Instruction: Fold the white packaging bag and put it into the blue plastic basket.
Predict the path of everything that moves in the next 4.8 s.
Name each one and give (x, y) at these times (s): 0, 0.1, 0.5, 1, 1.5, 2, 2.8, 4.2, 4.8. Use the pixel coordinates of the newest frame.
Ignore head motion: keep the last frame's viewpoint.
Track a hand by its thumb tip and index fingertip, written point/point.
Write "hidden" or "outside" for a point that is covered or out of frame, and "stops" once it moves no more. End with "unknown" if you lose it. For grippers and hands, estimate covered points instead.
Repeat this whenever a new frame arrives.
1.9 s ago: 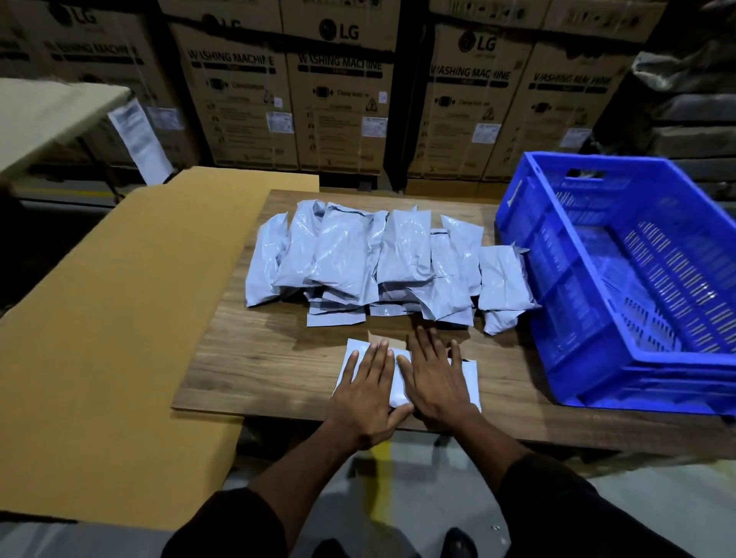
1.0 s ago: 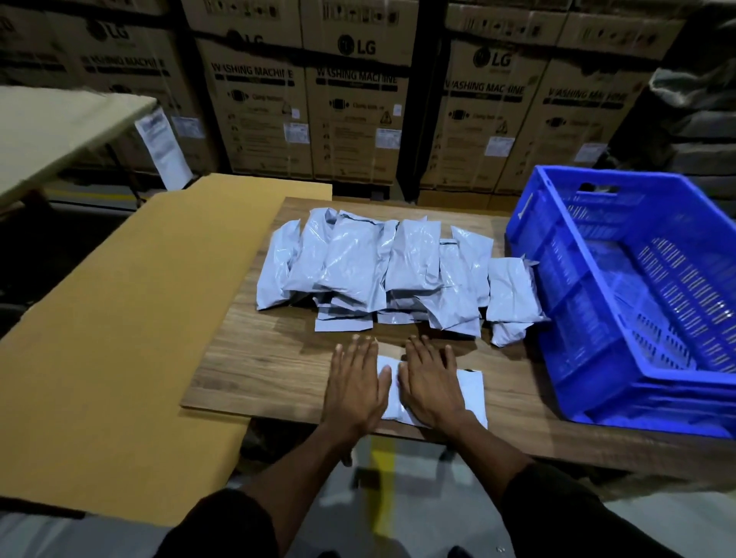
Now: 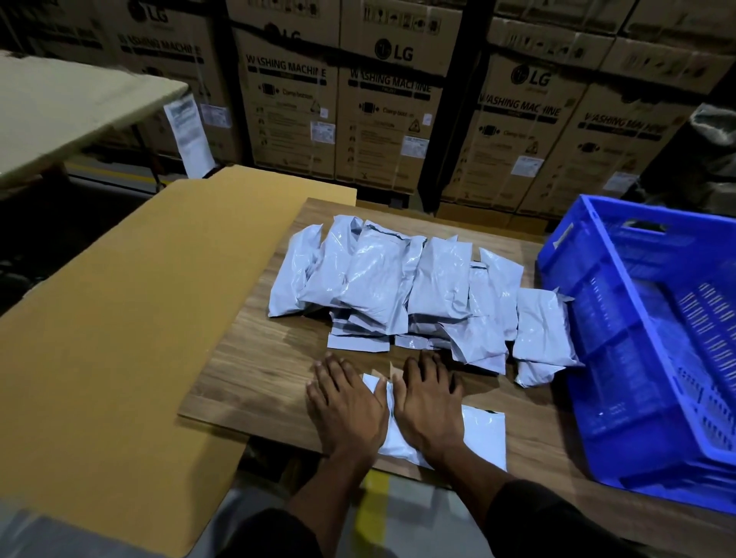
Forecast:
white packaging bag: (423, 428) (423, 429) (424, 425) (423, 429) (426, 428) (426, 429) (426, 430) (441, 419) (554, 350)
left hand: (379, 379)/(338, 371) (378, 380)/(337, 372) (377, 377)/(337, 371) (377, 380)/(339, 375) (386, 385)/(360, 370) (411, 421)/(408, 386) (404, 435)/(399, 399) (378, 429)/(408, 390) (438, 443)/(420, 408)
right hand: (402, 379)/(416, 370) (402, 381)/(415, 370) (405, 373)/(415, 369) (443, 406)/(448, 369) (437, 405)/(445, 376) (437, 440)/(434, 409) (442, 445)/(443, 408) (457, 465)/(431, 455) (568, 394)/(551, 358)

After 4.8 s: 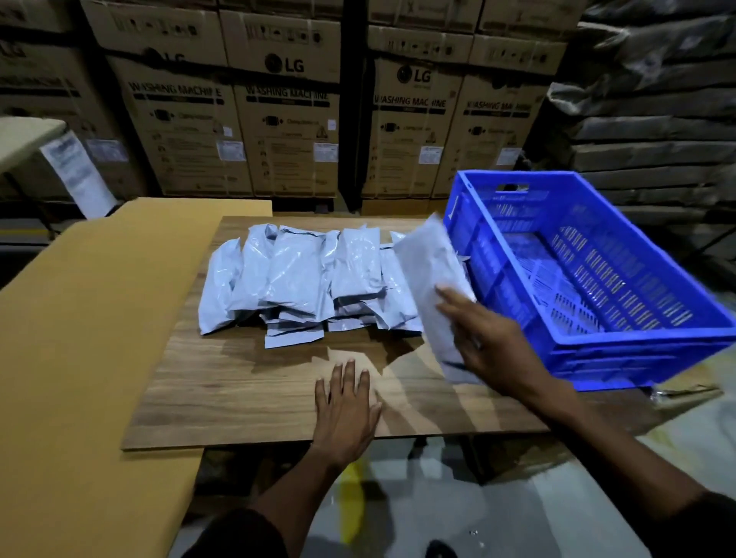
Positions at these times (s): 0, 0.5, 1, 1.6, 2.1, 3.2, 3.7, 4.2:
white packaging bag: (439, 297) (576, 231) (519, 282) (505, 284) (502, 283) (490, 289) (507, 284) hidden
left hand: (379, 403)/(362, 381) (427, 417)/(405, 397) (433, 408)/(406, 388) (432, 410)/(405, 387) (434, 411)/(408, 386) (438, 411)/(411, 388) (437, 412)/(410, 387) (386, 410)/(365, 399)
right hand: (457, 328)/(438, 303) (584, 249)/(571, 224) (526, 290)/(512, 271) (499, 297)/(504, 258) (495, 298)/(500, 262) (485, 297)/(474, 278) (505, 282)/(505, 259) (471, 224)/(466, 205)

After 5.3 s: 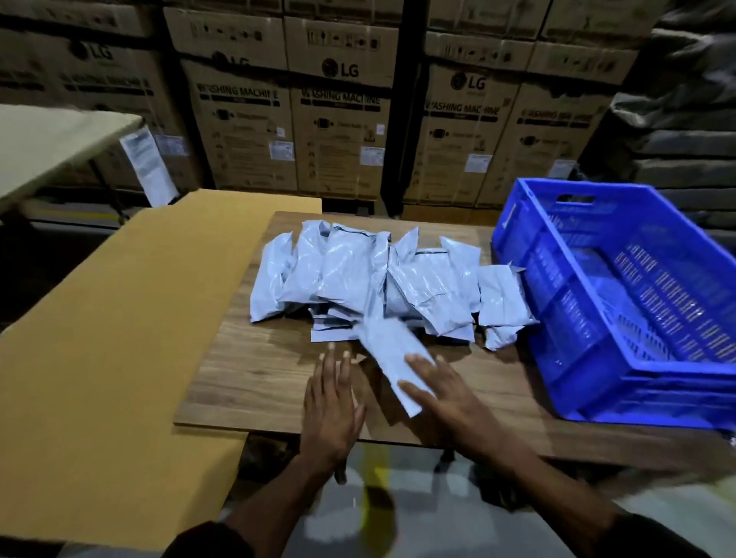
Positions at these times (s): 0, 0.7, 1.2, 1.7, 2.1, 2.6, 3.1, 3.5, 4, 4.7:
white packaging bag: (399, 360) (408, 379) (408, 396) (406, 400) stops
left hand: (360, 400)/(342, 356) (399, 406)/(386, 378) (402, 407)/(388, 387) (400, 410)/(388, 377) (400, 416)/(389, 382) (401, 415)/(389, 382) (380, 403)/(372, 373) (390, 401)/(389, 380) (389, 408)/(382, 381) (386, 418)/(380, 385)
right hand: (422, 396)/(403, 377) (424, 393)/(417, 373) (415, 405)/(414, 380) (417, 408)/(418, 370) (417, 412)/(417, 375) (418, 409)/(416, 374) (414, 408)/(416, 373) (401, 411)/(397, 384) (423, 416)/(427, 383) (406, 421)/(406, 385)

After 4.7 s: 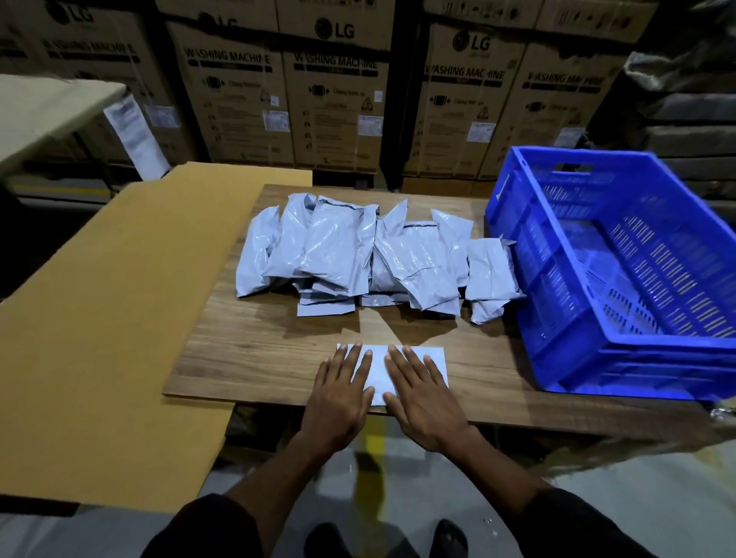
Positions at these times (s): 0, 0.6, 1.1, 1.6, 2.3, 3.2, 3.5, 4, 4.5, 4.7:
white packaging bag: (390, 375) (390, 376) (391, 376) (391, 377) (393, 373) (386, 361) (384, 361) (395, 359) stops
left hand: (368, 389)/(365, 358) (371, 390)/(367, 360) (382, 378)/(383, 358) (383, 381)/(379, 357) (378, 382)/(376, 351) (341, 380)/(359, 334) (355, 362)/(355, 320) (379, 359)/(376, 348) (381, 357)/(382, 345) (378, 363)/(377, 341)
right hand: (388, 392)/(390, 358) (389, 395)/(390, 362) (398, 384)/(399, 352) (398, 388)/(408, 357) (398, 411)/(399, 369) (405, 392)/(394, 393) (421, 370)/(396, 358) (395, 379)/(391, 359) (389, 379)/(389, 342) (387, 377)/(388, 339)

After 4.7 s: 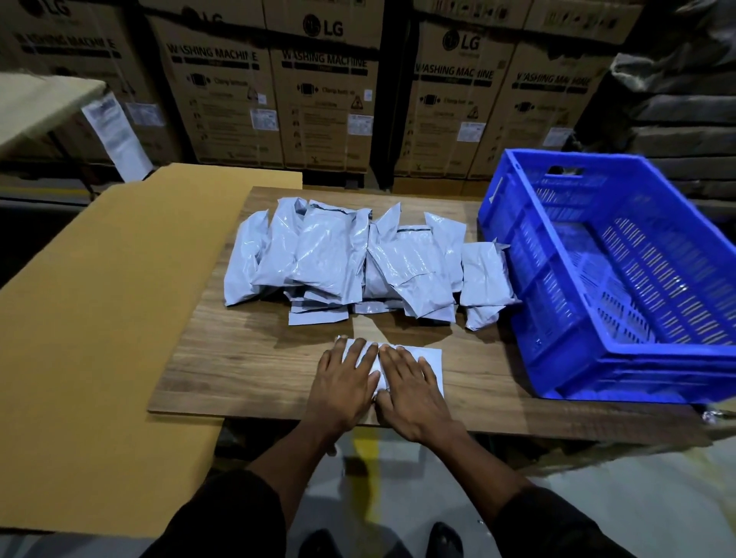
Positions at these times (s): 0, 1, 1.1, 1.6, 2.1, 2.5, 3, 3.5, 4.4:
white packaging bag: (390, 373) (387, 375) (388, 374) (389, 374) (384, 374) (386, 375) (387, 375) (391, 370) (579, 227)
left hand: (373, 372)/(372, 350) (369, 382)/(358, 357) (370, 379)/(354, 348) (378, 407)/(373, 364) (372, 375)/(371, 355) (377, 386)/(371, 360) (373, 384)/(375, 352) (328, 392)/(364, 359) (433, 402)/(418, 377)
right hand: (383, 388)/(383, 348) (410, 386)/(422, 351) (410, 384)/(426, 350) (391, 404)/(390, 364) (388, 387)/(383, 358) (389, 388)/(395, 353) (397, 414)/(395, 385) (416, 422)/(376, 402) (601, 243)/(593, 219)

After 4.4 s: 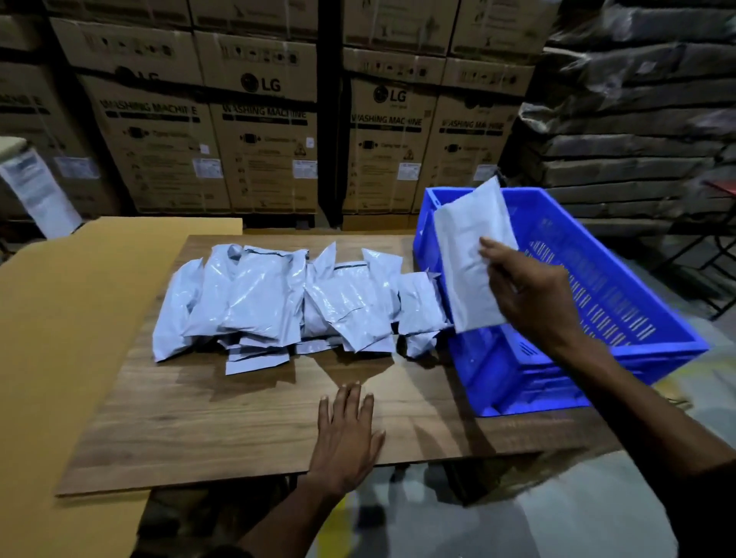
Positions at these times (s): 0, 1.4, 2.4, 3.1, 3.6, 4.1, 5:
white packaging bag: (477, 255) (492, 297) (508, 294) hidden hidden hidden hidden
white packaging bag: (351, 309) (351, 309) (351, 309) (328, 344) (341, 418) stops
left hand: (378, 437)/(364, 413) (402, 424)/(385, 400) (355, 427)/(345, 411) (301, 434)/(279, 381) (329, 417)/(326, 395) (337, 423)/(333, 389) (337, 427)/(332, 393)
right hand: (495, 268)/(487, 247) (486, 310)/(489, 268) (378, 283)/(378, 264) (348, 381)/(343, 340) (360, 437)/(341, 408) (347, 420)/(345, 387) (347, 425)/(346, 391)

